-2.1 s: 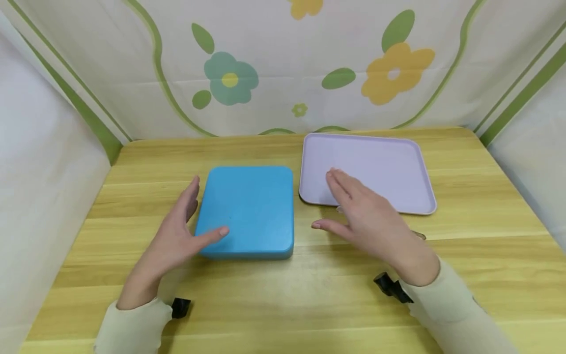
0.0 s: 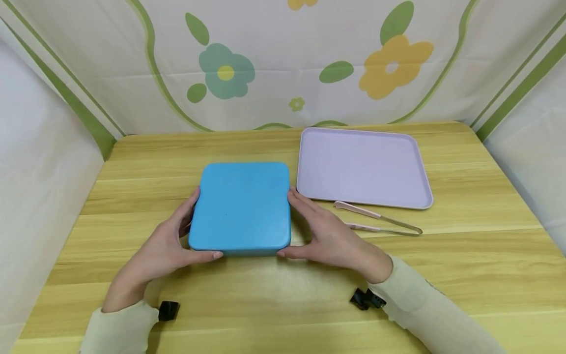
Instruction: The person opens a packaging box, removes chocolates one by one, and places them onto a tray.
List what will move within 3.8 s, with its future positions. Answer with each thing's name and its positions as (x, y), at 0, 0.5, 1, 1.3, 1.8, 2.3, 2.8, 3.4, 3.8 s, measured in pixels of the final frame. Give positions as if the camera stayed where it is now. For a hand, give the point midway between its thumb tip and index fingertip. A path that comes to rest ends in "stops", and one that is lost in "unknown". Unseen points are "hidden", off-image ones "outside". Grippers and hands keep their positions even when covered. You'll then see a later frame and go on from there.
blue square tin lid: (241, 206) (241, 206) (240, 205) (240, 205) (240, 205) (240, 204) (240, 203) (238, 192) (233, 169)
left hand: (207, 220) (206, 220) (206, 221) (206, 221) (206, 220) (206, 220) (204, 216) (196, 202) (181, 171)
right hand: (283, 224) (283, 224) (282, 225) (282, 226) (281, 224) (282, 223) (282, 220) (283, 199) (281, 166)

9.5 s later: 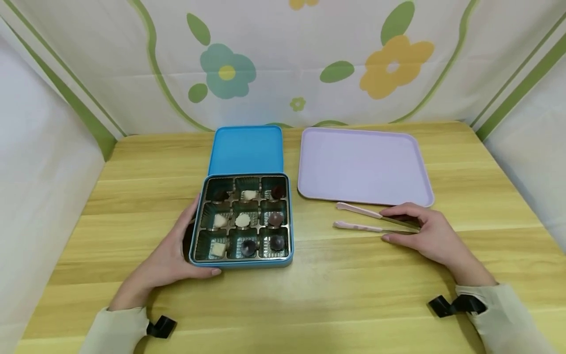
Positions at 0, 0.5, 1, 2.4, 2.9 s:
pink-tipped metal tongs: (378, 221) (377, 221) (377, 222) (340, 187) (311, 178)
right hand: (385, 226) (384, 225) (384, 225) (349, 188) (315, 179)

